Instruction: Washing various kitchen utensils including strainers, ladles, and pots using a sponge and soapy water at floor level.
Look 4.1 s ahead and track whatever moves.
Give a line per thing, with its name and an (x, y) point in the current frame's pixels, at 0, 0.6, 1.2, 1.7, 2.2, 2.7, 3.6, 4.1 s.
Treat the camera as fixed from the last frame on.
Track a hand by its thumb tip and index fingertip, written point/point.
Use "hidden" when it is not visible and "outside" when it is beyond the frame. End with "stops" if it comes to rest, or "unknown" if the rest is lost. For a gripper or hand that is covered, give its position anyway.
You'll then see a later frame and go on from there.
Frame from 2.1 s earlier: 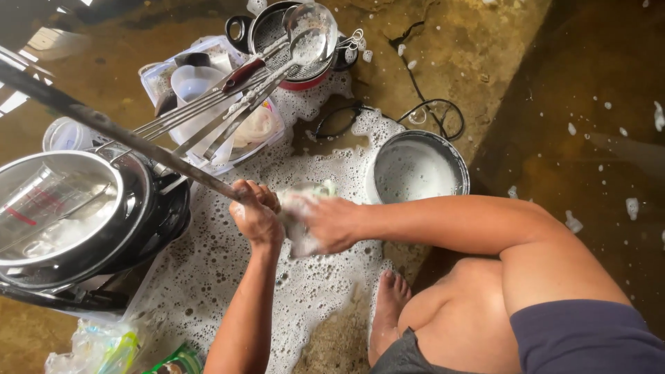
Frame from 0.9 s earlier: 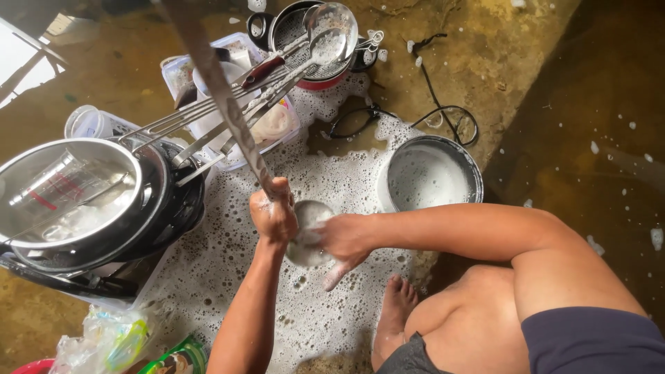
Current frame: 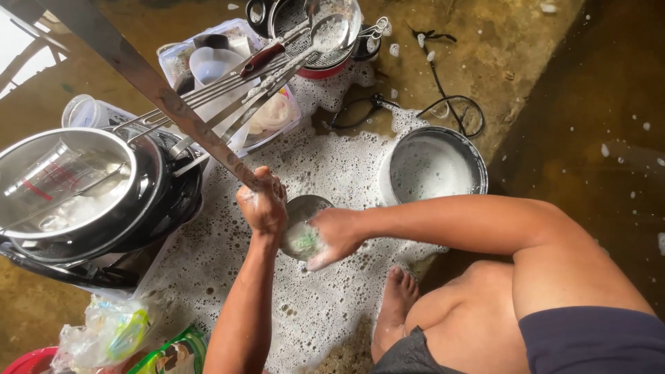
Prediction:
long-handled steel ladle: (220, 152) (220, 157) (213, 163) (199, 181) (202, 171) (175, 197) (155, 204) (181, 183)
soapy pale green sponge cloth: (306, 241) (316, 220) (320, 207) (312, 212) (314, 244) (326, 183) (329, 219) (315, 186)
left hand: (259, 170)/(276, 196) (262, 176)/(279, 203) (250, 174)/(270, 199) (232, 175)/(256, 196) (247, 182)/(268, 205) (204, 182)/(231, 202) (168, 189)/(207, 195) (219, 191)/(251, 202)
right hand: (308, 269)/(319, 251) (321, 264)/(308, 236) (315, 276)/(311, 235) (314, 241)/(322, 220) (327, 254)/(324, 247) (308, 195)/(305, 187) (330, 154)/(300, 181) (311, 183)/(303, 198)

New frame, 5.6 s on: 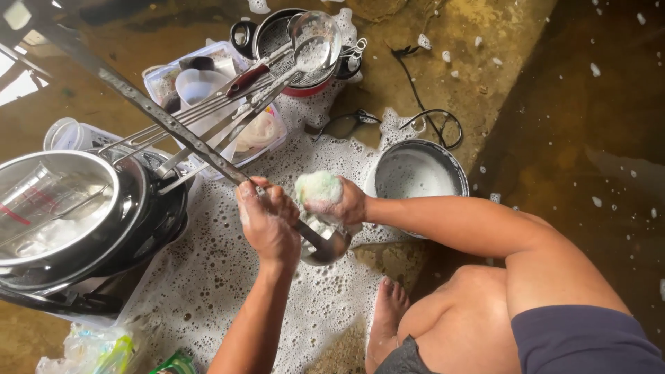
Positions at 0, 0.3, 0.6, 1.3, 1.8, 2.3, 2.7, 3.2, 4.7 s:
long-handled steel ladle: (213, 158) (244, 147) (247, 140) (304, 157) (280, 159) (188, 204) (231, 162) (214, 181) (248, 192)
soapy pale green sponge cloth: (318, 190) (319, 232) (306, 257) (307, 267) (312, 201) (313, 212) (307, 175) (319, 143) (301, 150)
left hand: (240, 187)/(266, 186) (251, 181)/(288, 198) (248, 172)/(280, 206) (288, 188)/(307, 231) (268, 190)/(291, 233) (207, 215)/(247, 254) (279, 191)/(270, 186) (267, 191)/(263, 192) (303, 203)/(293, 206)
right hand: (306, 197)/(297, 206) (301, 251)/(296, 256) (329, 297)/(317, 280) (334, 298)/(325, 275) (306, 215)/(304, 197) (322, 233)/(311, 227) (327, 200)/(308, 175) (324, 176)/(316, 159) (302, 155)/(299, 147)

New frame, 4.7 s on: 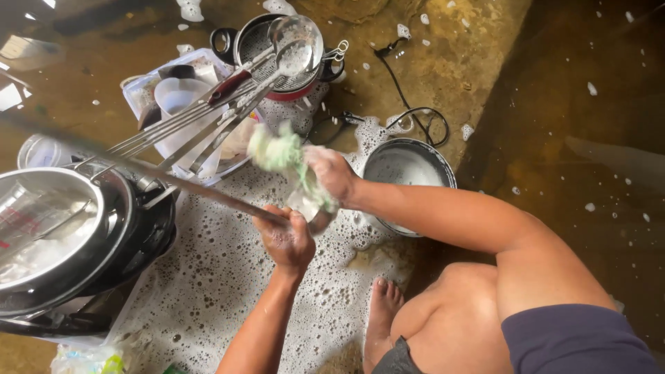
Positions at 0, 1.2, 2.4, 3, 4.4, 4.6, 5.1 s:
long-handled steel ladle: (234, 203) (281, 160) (249, 157) (276, 173) (334, 138) (327, 140) (340, 144)
soapy pale green sponge cloth: (285, 158) (296, 268) (296, 219) (306, 223) (318, 173) (312, 187) (333, 143)
left hand: (291, 211)/(281, 214) (282, 200)/(294, 196) (270, 193)/(287, 203) (291, 197)/(312, 206) (339, 230)/(317, 240) (324, 232)/(308, 245) (313, 242)/(305, 249)
right hand: (285, 163)/(283, 154) (303, 301)/(297, 289) (303, 249)/(301, 246) (298, 252)/(297, 247) (301, 176)/(314, 166) (294, 198)/(307, 182) (310, 143)/(323, 130)

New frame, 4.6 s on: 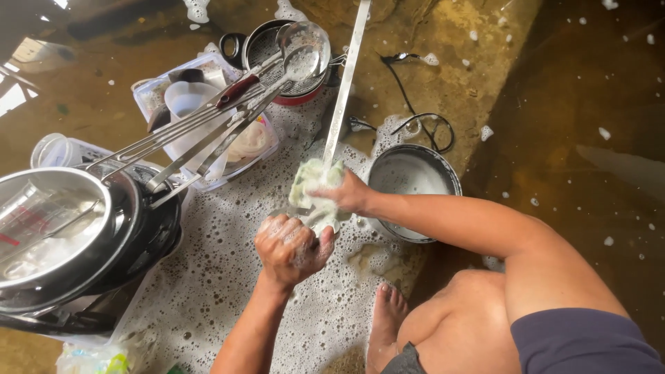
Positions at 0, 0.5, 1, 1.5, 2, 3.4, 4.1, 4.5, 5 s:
long-handled steel ladle: (332, 140) (344, 145) (334, 166) (320, 152) (334, 160) (362, 198) (330, 185) (322, 196) (322, 173)
soapy pale green sponge cloth: (316, 187) (338, 145) (383, 87) (327, 169) (344, 141) (418, 114) (445, 45) (420, 60) (382, 116)
left hand: (328, 232)/(311, 245) (316, 242)/(308, 249) (294, 264)/(287, 265) (293, 248)/(290, 250) (320, 256)/(314, 261) (331, 287)/(328, 294) (247, 291)/(224, 325) (246, 299)/(230, 326) (260, 274)/(247, 298)
right hand: (298, 198)/(311, 182) (316, 143)/(328, 131) (386, 77)/(381, 80) (320, 191)/(316, 198) (329, 147)/(334, 142) (426, 86)/(418, 99) (431, 77)/(429, 63) (423, 74)/(430, 58) (378, 109)/(374, 110)

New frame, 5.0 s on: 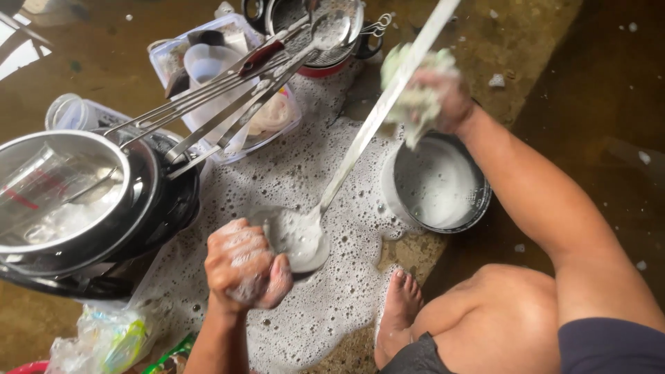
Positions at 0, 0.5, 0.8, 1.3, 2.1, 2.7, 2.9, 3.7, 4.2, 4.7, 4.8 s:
long-handled steel ladle: (356, 148) (292, 106) (301, 90) (308, 96) (303, 105) stops
soapy pale green sponge cloth: (416, 88) (433, 154) (417, 167) (421, 169) (421, 166) (416, 180) (418, 180) (425, 178) (421, 178) hidden hidden
small round metal strainer: (87, 188) (87, 188) (87, 188) (87, 188) (87, 188) (87, 188) (87, 188) (87, 188) (94, 187) (116, 169) (127, 168)
left hand: (282, 253)/(267, 276) (263, 197)/(259, 217) (304, 161)/(300, 176) (314, 159)/(308, 174) (301, 174)/(292, 178) (290, 193)/(287, 190) (304, 225)/(299, 215) (244, 247)/(236, 260) (54, 216)/(69, 214) (58, 222)/(58, 210) (86, 218)/(81, 209)
right hand: (412, 80)/(407, 81) (423, 159)/(435, 171) (403, 180)/(420, 185) (407, 174)/(428, 176) (419, 166)/(422, 156) (413, 192)/(419, 177) (414, 195)/(421, 183) (414, 187)/(426, 179) (413, 192)/(421, 173) (413, 189)/(420, 164) (410, 193)/(412, 165)

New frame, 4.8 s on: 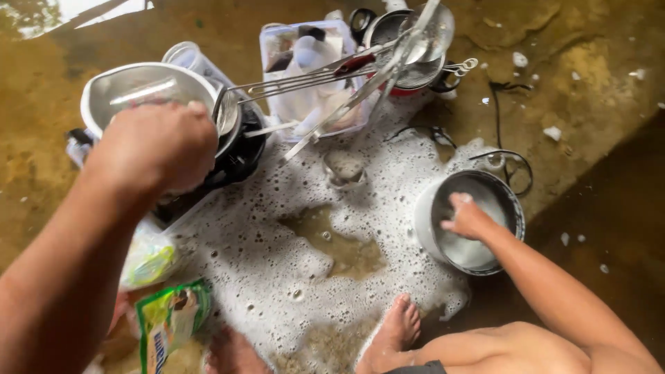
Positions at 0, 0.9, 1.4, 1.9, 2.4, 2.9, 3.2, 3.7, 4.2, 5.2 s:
soapy pale green sponge cloth: hidden hidden hidden (460, 217) (417, 177) (414, 187) (475, 172) (415, 166) (402, 184) (408, 176)
small round metal strainer: (226, 112) (382, 209) (387, 190) (385, 190) (405, 193) (408, 193) (413, 176) (392, 184) (375, 164) (387, 147)
left hand: (195, 135)/(188, 129) (372, 228)/(359, 217) (382, 205)/(376, 213) (375, 213)/(379, 215) (406, 203)/(413, 214) (402, 207)/(405, 218) (398, 201)/(400, 215) (405, 208)/(401, 237) (383, 179)/(380, 207) (382, 163)/(382, 167)
right hand: (440, 225)/(451, 201) (441, 237)/(449, 206) (442, 242)/(443, 227) (469, 229)/(456, 217) (414, 197)/(415, 181) (414, 204)/(408, 181) (482, 175)/(460, 159) (416, 179)/(408, 147) (388, 189)/(386, 171) (379, 189)/(391, 175)

